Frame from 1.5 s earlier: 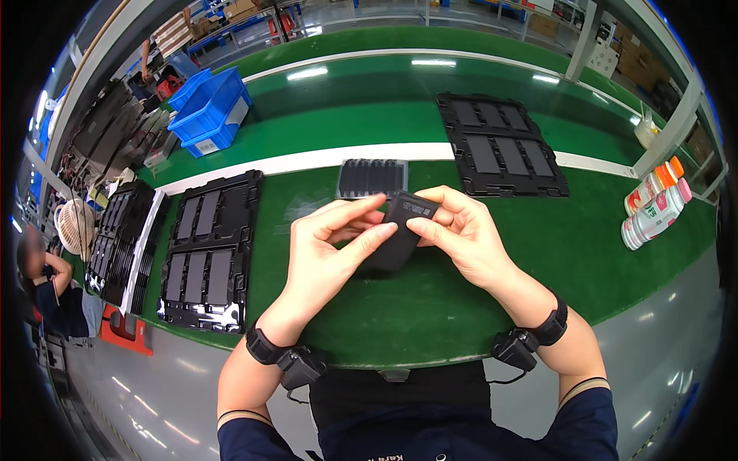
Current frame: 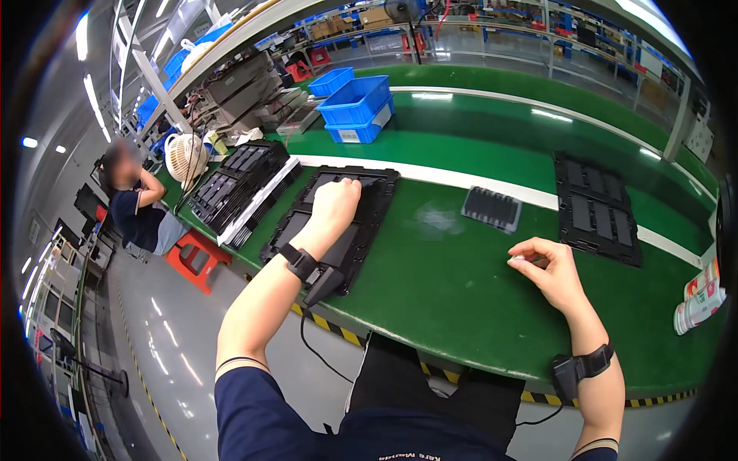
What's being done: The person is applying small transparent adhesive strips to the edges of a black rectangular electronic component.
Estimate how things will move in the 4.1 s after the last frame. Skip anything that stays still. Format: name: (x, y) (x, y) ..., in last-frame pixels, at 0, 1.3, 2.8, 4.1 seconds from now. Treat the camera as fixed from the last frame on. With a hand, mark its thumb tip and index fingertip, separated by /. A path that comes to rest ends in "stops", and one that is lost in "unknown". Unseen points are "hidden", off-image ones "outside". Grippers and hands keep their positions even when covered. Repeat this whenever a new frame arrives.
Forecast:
clear sheet of black adhesive strips: (491, 209) (497, 210) (534, 278) (508, 314)
left hand: (351, 190)/(349, 189) (483, 232)/(498, 203) (521, 250)/(523, 234) (449, 227)/(443, 189)
right hand: (514, 262)/(514, 253) (534, 264)/(532, 256) (527, 251)/(523, 245) (494, 311)/(492, 292)

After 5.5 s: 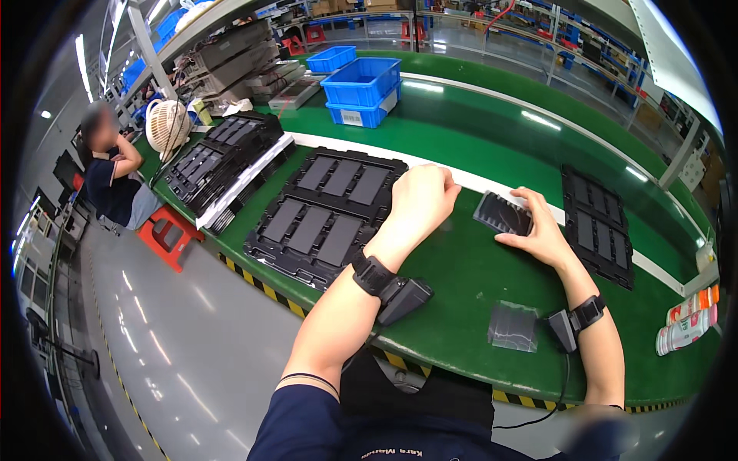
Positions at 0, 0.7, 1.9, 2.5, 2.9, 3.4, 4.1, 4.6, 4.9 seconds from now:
black rectangular battery: (341, 177) (336, 176) (346, 179) (523, 248) (525, 258) (520, 257) (514, 254) (516, 249) (519, 250)
left hand: (453, 197)/(446, 191) (346, 161)/(326, 163) (374, 203)/(347, 175) (508, 250)/(512, 232) (524, 246)/(526, 240) (519, 245)/(518, 242) (517, 236)/(511, 238) (513, 226)/(513, 226) (505, 227)/(503, 227)
right hand: (502, 238)/(515, 195) (539, 267)/(532, 253) (538, 266)/(529, 257) (531, 240)/(527, 225) (524, 253)/(525, 249) (523, 256)/(522, 244) (523, 251)/(521, 242) (524, 245)/(528, 226) (528, 244)/(530, 229)

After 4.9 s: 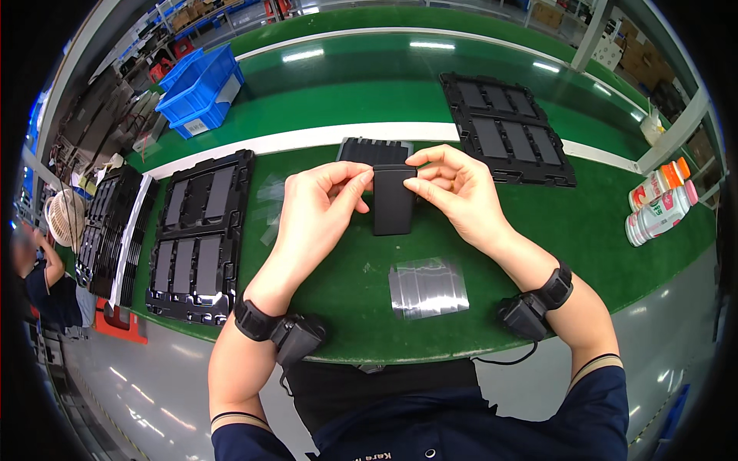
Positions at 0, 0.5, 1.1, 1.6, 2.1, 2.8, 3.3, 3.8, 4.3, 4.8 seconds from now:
black rectangular battery: (393, 201) (395, 201) (399, 206) (398, 204) (400, 202) (392, 208) (397, 203) (410, 191) (415, 205) (416, 199)
left hand: (371, 177)/(373, 177) (384, 195)/(380, 165) (399, 200)/(402, 161) (392, 197)/(394, 161) (386, 197)/(387, 161) (389, 172)/(389, 177) (378, 169)/(387, 166) (400, 197)/(412, 183) (406, 210)/(412, 192) (404, 206)/(410, 188)
right hand: (412, 185)/(410, 166) (416, 184)/(410, 168) (421, 180)/(421, 171) (416, 179)/(412, 165) (410, 187)/(403, 167) (401, 197)/(407, 176) (406, 193)/(404, 166) (429, 170)/(429, 148) (441, 179)/(437, 165) (432, 186)/(428, 158)

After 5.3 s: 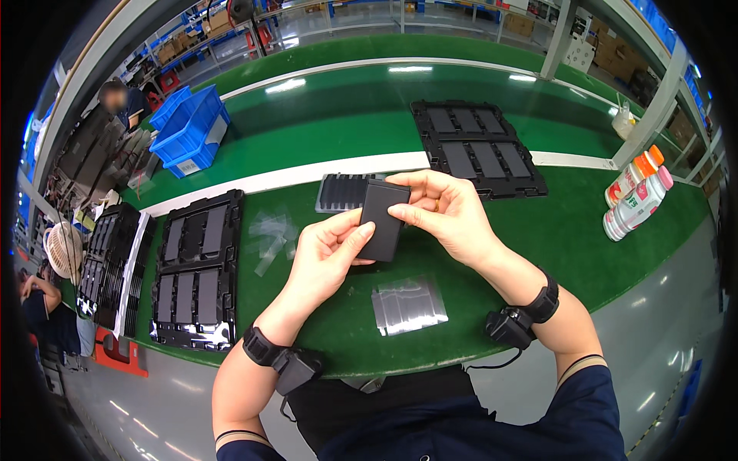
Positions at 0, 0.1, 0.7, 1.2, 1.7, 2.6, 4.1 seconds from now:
black rectangular battery: (383, 220) (384, 222) (383, 224) (392, 232) (384, 224) (387, 226) (342, 323)
left hand: (372, 227)/(379, 210) (372, 228)/(379, 211) (370, 229)/(379, 209) (380, 238)/(385, 218) (370, 230)/(379, 209) (349, 213)/(388, 206) (339, 351)/(354, 320)
right hand: (399, 212)/(389, 182) (400, 212)/(391, 183) (419, 194)/(410, 178) (428, 214)/(412, 198) (405, 211)/(397, 170) (409, 210)/(401, 176) (424, 330)/(408, 319)

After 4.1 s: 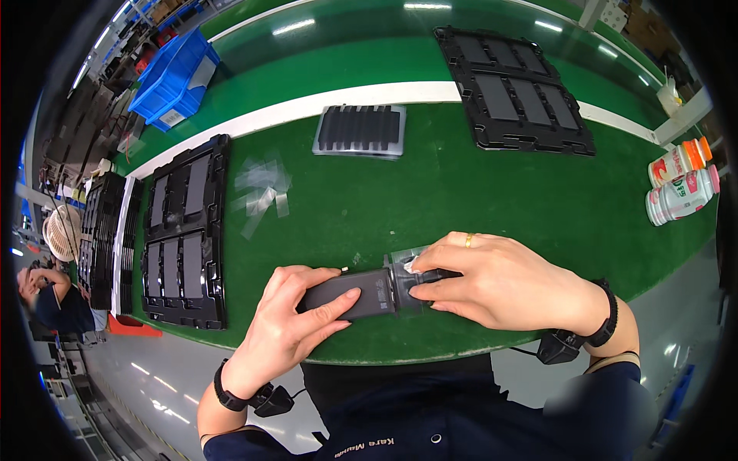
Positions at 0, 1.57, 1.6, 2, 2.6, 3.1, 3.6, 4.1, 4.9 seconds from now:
black rectangular battery: (346, 295) (348, 293) (348, 293) (348, 293) (348, 292) (351, 210) (411, 222) (410, 238) (416, 232)
clear sheet of black adhesive strips: (424, 278) (425, 278) (425, 278) (425, 278) (425, 277) (428, 132) (409, 151) (397, 133) (454, 143)
left hand: (342, 327)/(360, 294) (343, 326)/(361, 292) (343, 326)/(361, 292) (342, 326)/(362, 290) (342, 325)/(361, 288) (356, 253)/(325, 187) (344, 162)/(378, 162) (359, 184)/(377, 188) (375, 207)/(383, 188)
right hand: (445, 309)/(427, 296) (447, 311)/(430, 293) (447, 311)/(430, 293) (446, 313)/(429, 295) (445, 308)/(431, 291) (419, 231)/(387, 202) (423, 185)/(409, 170) (421, 204)/(406, 187) (424, 204)/(411, 186)

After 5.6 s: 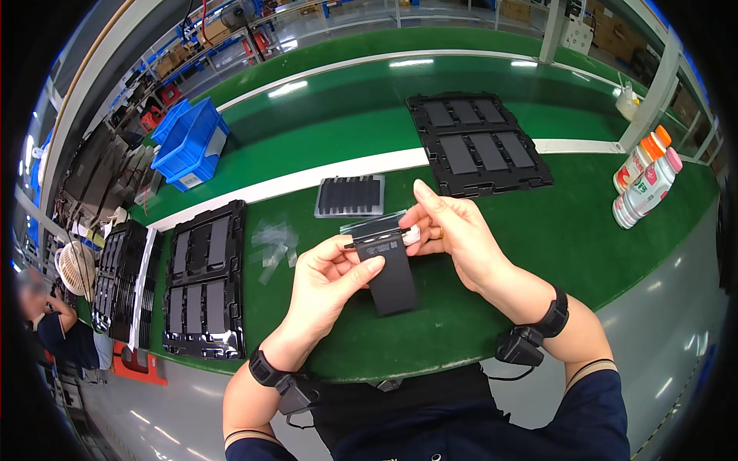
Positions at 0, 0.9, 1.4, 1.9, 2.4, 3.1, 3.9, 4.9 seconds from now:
black rectangular battery: (389, 274) (364, 251) (379, 264) (380, 267) (382, 262) (388, 267) (382, 295) (355, 257)
small transparent adhesive strip: (375, 227) (351, 218) (364, 228) (369, 223) (384, 233) (382, 234) (422, 271) (377, 223)
left hand: (379, 266)/(378, 243) (367, 257)/(357, 250) (366, 253)/(366, 234) (369, 258)/(367, 235) (380, 266)/(373, 239) (383, 264)/(379, 247) (383, 282)/(386, 257) (349, 244)/(350, 221)
right hand: (415, 197)/(404, 224) (390, 274)/(376, 224) (400, 236)/(387, 221) (394, 240)/(395, 233) (377, 267)/(384, 250) (388, 254)/(389, 252) (403, 252)/(387, 248) (389, 251)/(386, 231)

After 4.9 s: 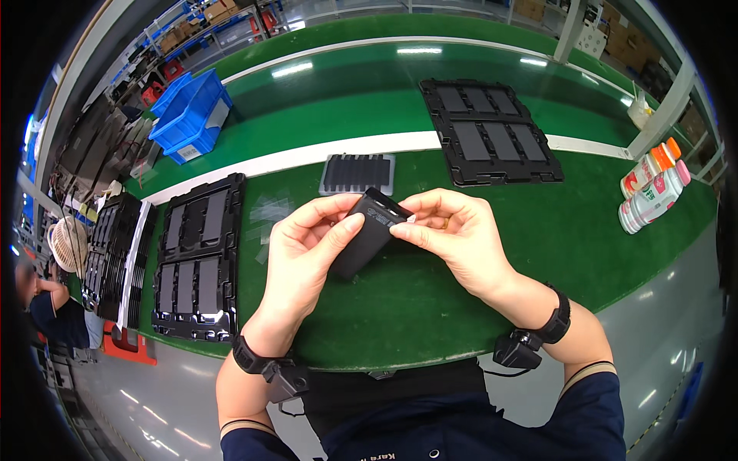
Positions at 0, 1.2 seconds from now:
right hand: (400, 233)/(397, 212) (433, 202)/(396, 200)

